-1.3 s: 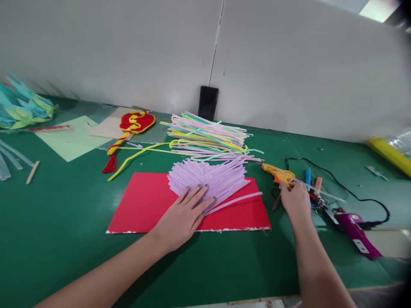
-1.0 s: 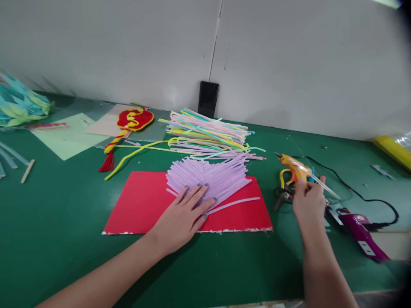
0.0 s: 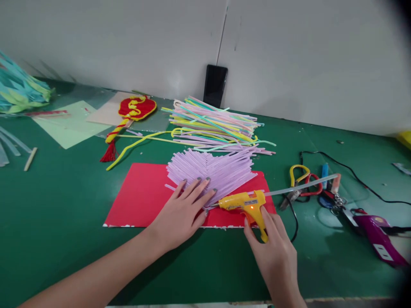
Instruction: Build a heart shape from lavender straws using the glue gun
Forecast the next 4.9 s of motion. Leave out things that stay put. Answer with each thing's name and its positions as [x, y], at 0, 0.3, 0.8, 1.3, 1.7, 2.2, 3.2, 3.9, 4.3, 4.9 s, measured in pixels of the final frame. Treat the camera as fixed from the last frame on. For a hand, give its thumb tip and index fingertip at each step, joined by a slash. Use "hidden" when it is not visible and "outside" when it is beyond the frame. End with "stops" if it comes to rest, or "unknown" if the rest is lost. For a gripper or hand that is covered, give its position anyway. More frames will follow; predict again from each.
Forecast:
yellow hot glue gun: [249, 204] [247, 204] [246, 204] [246, 205] [247, 205] [248, 206] [261, 204] [252, 204] [252, 205] [258, 205]
right hand: [249, 221]/[259, 206] [250, 222]/[259, 207] [251, 223]/[258, 208] [251, 223]/[259, 208] [252, 224]/[260, 209] [253, 224]/[260, 210] [256, 221]/[266, 211] [251, 225]/[261, 209] [253, 225]/[261, 210] [258, 225]/[267, 210]

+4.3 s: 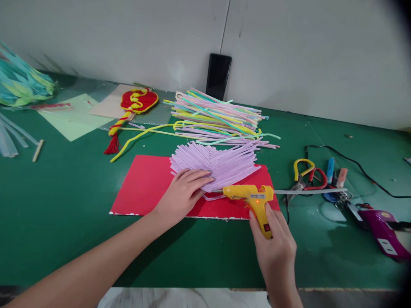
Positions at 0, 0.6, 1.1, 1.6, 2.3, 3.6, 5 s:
yellow hot glue gun: [254, 196] [260, 196] [264, 195] [267, 195] [270, 193] [273, 189] [277, 185]
right hand: [254, 217]/[262, 202] [260, 216]/[269, 202] [262, 215]/[270, 200] [265, 215]/[274, 201] [267, 213]/[276, 201] [270, 204]/[280, 195] [263, 197]/[282, 194]

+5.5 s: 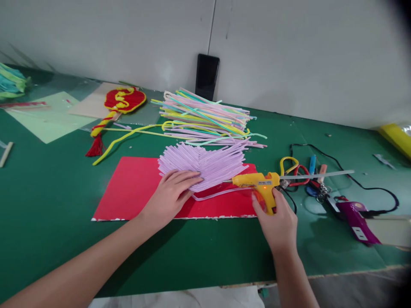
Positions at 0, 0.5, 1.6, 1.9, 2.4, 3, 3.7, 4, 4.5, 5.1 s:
yellow hot glue gun: [262, 182] [261, 183] [271, 182] [267, 182] [265, 182] [270, 182] stops
right hand: [255, 197]/[268, 188] [260, 199]/[268, 187] [257, 195]/[275, 187] [258, 196]/[270, 187] [263, 198]/[268, 187] [268, 198]/[274, 187] [264, 197]/[272, 190] [262, 196]/[273, 190] [267, 198]/[273, 189] [269, 198]/[276, 188]

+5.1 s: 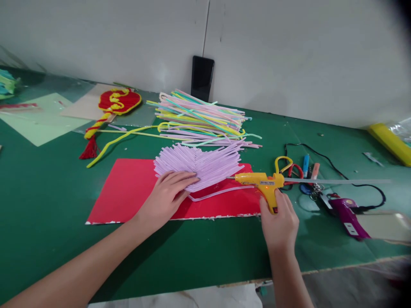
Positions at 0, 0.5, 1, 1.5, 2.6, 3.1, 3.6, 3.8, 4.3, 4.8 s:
yellow hot glue gun: [265, 181] [284, 183] [278, 185] stops
left hand: [187, 188]/[200, 181] [187, 195]/[200, 183] [197, 208]/[196, 198] [191, 205]/[194, 200] stops
right hand: [265, 197]/[271, 187] [267, 191]/[285, 190] [260, 191]/[259, 185] [231, 187]/[229, 189] [231, 184]/[227, 186] [231, 183]/[229, 184] [231, 183]/[229, 184] [230, 185]/[226, 184] [217, 207]/[214, 191] [203, 225]/[201, 203]

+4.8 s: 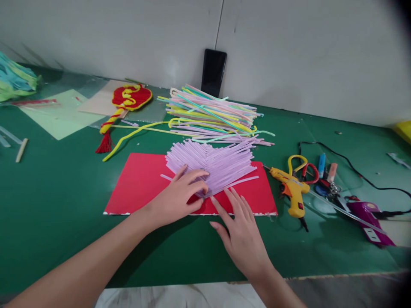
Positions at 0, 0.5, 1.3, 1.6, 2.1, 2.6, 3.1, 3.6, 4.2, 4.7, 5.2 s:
left hand: [201, 198]/[206, 196] [206, 192]/[208, 190] [225, 181]/[226, 180] [225, 181]/[226, 180] [233, 177]/[225, 178] [233, 178]/[226, 177] [235, 176]/[226, 177] [235, 177]/[226, 177] [235, 177]/[226, 177] [236, 177]/[226, 177] [223, 182]/[225, 181]
right hand: [214, 222]/[211, 200] [215, 222]/[211, 199] [230, 213]/[228, 191] [229, 212]/[228, 190] [232, 209]/[234, 187] [231, 209]/[234, 187] [231, 209]/[234, 187] [231, 209]/[234, 187] [231, 209]/[234, 187] [231, 208]/[235, 186] [225, 216]/[224, 194]

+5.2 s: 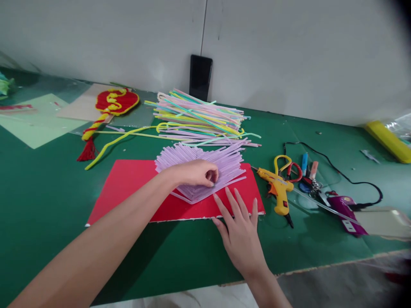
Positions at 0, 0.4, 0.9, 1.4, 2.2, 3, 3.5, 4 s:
left hand: [212, 186]/[214, 184] [212, 186]/[218, 182] [212, 185]/[219, 182] [212, 184]/[226, 182] [212, 184]/[227, 181] [211, 184]/[227, 181] [211, 184]/[227, 182] [213, 182]/[222, 175]
right hand: [215, 219]/[214, 197] [221, 212]/[224, 190] [219, 211]/[221, 191] [220, 212]/[222, 192] [220, 211]/[221, 191] [190, 233]/[190, 207] [190, 232]/[190, 206] [283, 198]/[285, 200]

